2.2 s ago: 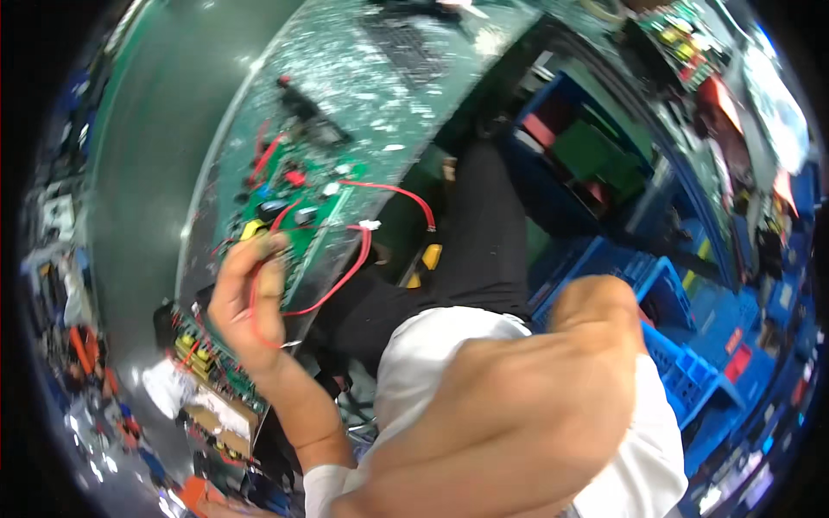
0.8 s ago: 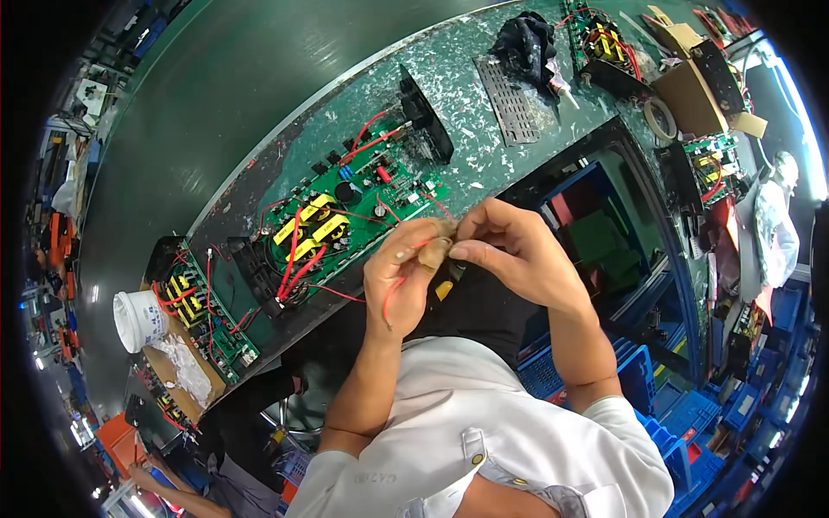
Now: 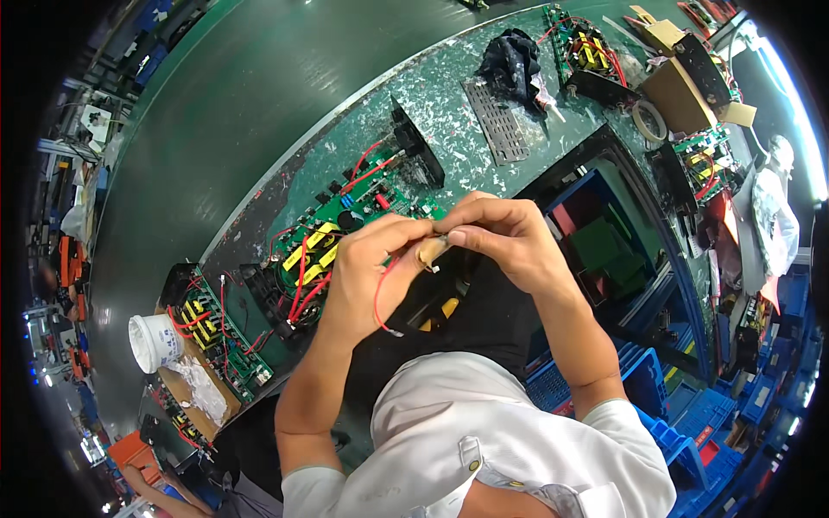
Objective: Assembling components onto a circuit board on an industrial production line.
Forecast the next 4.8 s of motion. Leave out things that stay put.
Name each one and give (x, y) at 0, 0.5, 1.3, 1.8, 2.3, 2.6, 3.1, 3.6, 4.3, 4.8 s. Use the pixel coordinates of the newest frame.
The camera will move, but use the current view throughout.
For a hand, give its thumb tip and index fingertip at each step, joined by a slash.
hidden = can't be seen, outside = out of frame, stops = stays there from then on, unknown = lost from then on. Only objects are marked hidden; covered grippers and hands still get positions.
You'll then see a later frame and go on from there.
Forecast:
black vented end panel: (417, 145) (417, 145) (396, 144) (397, 150) (398, 153) (402, 165) (401, 147) stops
short red jumper wire: (378, 295) (308, 228) (308, 137) (319, 144) (339, 140) (372, 140) (380, 146) (372, 156) (354, 169) (349, 159)
left hand: (429, 250)/(432, 230) (367, 168)/(370, 160) (370, 152)/(369, 143) (366, 154)/(364, 145) (371, 150)/(367, 143) (348, 149)/(347, 119) (386, 163)/(384, 147) (385, 167)/(372, 122) (455, 382)/(475, 359) (478, 393)/(491, 372)
right hand: (452, 236)/(441, 225) (414, 143)/(439, 90) (403, 170)/(392, 127) (400, 177)/(391, 133) (398, 175)/(391, 130) (403, 149)/(407, 119) (416, 144)/(396, 140) (408, 149)/(395, 149) (423, 150)/(410, 140) (414, 160)/(403, 157)

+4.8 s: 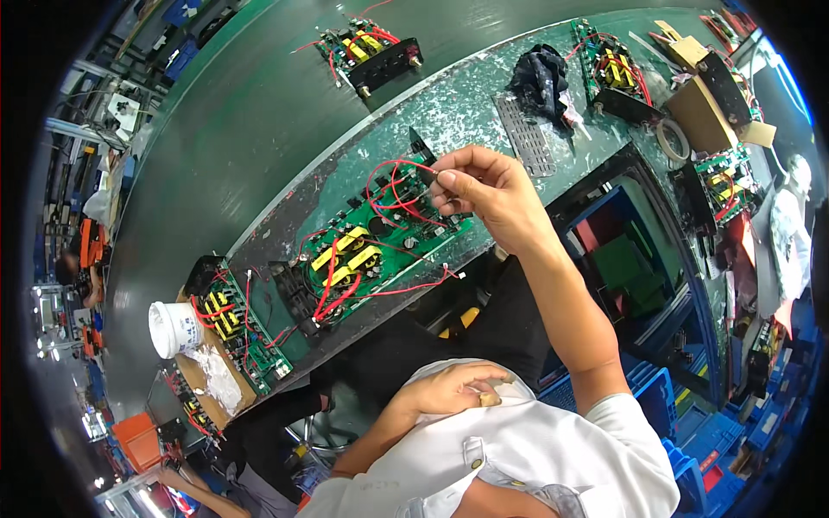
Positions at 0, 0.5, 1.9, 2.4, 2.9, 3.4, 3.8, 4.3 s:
black vented end panel: (425, 155) (425, 155) (425, 155) (431, 158) (428, 168) (429, 168) (433, 168) (425, 174)
short red jumper wire: (382, 167) (387, 196) (391, 190) (388, 202) hidden hidden hidden hidden
left hand: (491, 402)/(505, 382) (448, 304)/(455, 274) (383, 167)/(381, 155) (393, 168)/(393, 156) (392, 169)/(393, 157) (395, 165)/(395, 152) (395, 164)/(397, 153) (404, 165)/(402, 152)
right hand: (445, 172)/(434, 168) (431, 209)/(424, 210) (423, 176)/(434, 117) (429, 179)/(413, 140) (432, 183)/(417, 141) (431, 177)/(417, 137) (429, 181)/(415, 138) (438, 181)/(421, 140)

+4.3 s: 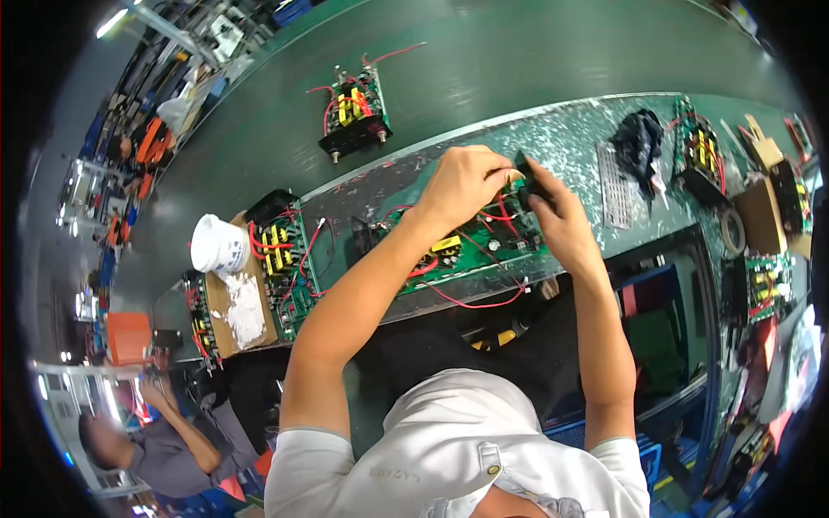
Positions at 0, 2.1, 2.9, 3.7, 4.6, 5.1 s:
left hand: (507, 176)/(507, 163) (130, 251)/(131, 218) (411, 191)/(400, 177) (460, 262)/(468, 232) (420, 221)/(425, 220) (457, 392)/(460, 386)
right hand: (531, 200)/(526, 159) (369, 301)/(353, 239) (407, 385)/(407, 370) (486, 254)/(484, 239) (524, 259)/(527, 248) (508, 301)/(504, 277)

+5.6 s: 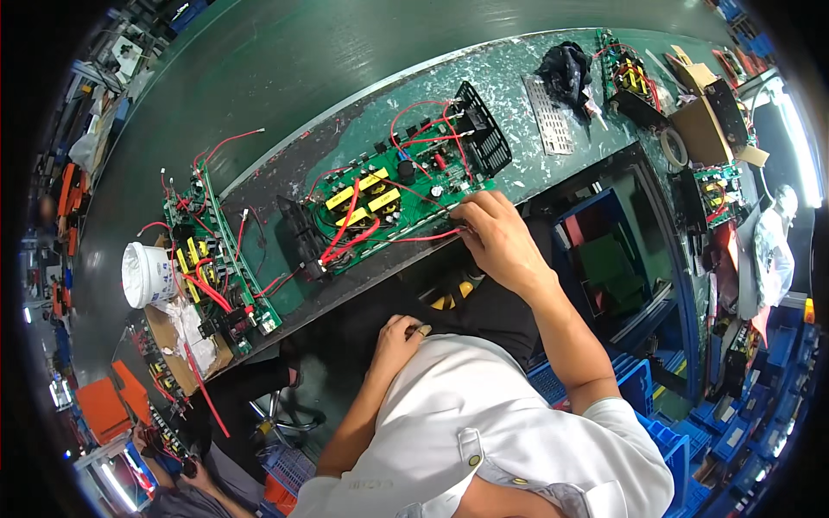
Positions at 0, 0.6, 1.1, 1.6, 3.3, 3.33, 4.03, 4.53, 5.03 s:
long red wire with white connector: (425, 238) (414, 270) (420, 256) (428, 239) (390, 214) (387, 212) (385, 220) stops
left hand: (427, 331)/(421, 322) (474, 312)/(470, 302) (462, 302)/(462, 295) (418, 282)/(449, 283) (440, 240)/(433, 227) (438, 238)/(433, 225) (435, 252)/(440, 243) stops
right hand: (465, 232)/(458, 219) (437, 268)/(433, 262) (447, 264)/(440, 247) (447, 246)/(451, 242) (468, 213)/(469, 211) (471, 199)/(473, 199) (474, 185)/(482, 183) (478, 185)/(483, 181) (472, 189)/(480, 185)

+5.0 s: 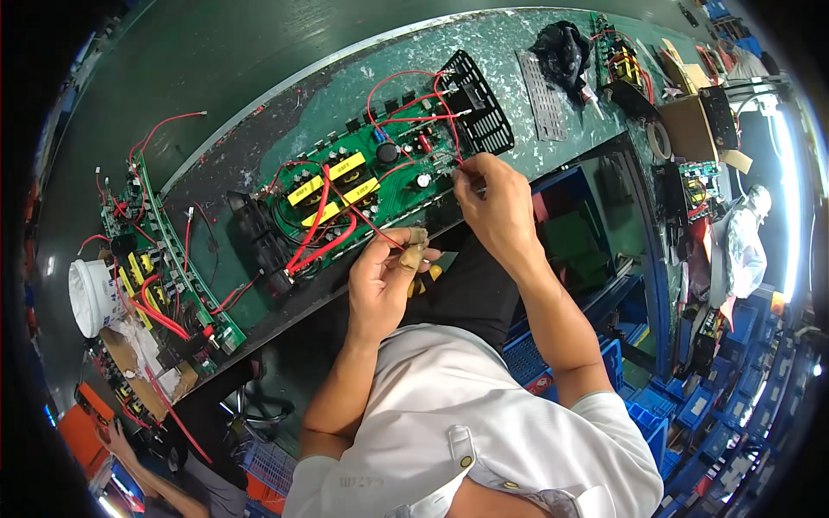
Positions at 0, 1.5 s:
long red wire with white connector: (363, 218) (359, 311)
left hand: (419, 251)/(421, 236) (438, 371)/(462, 364)

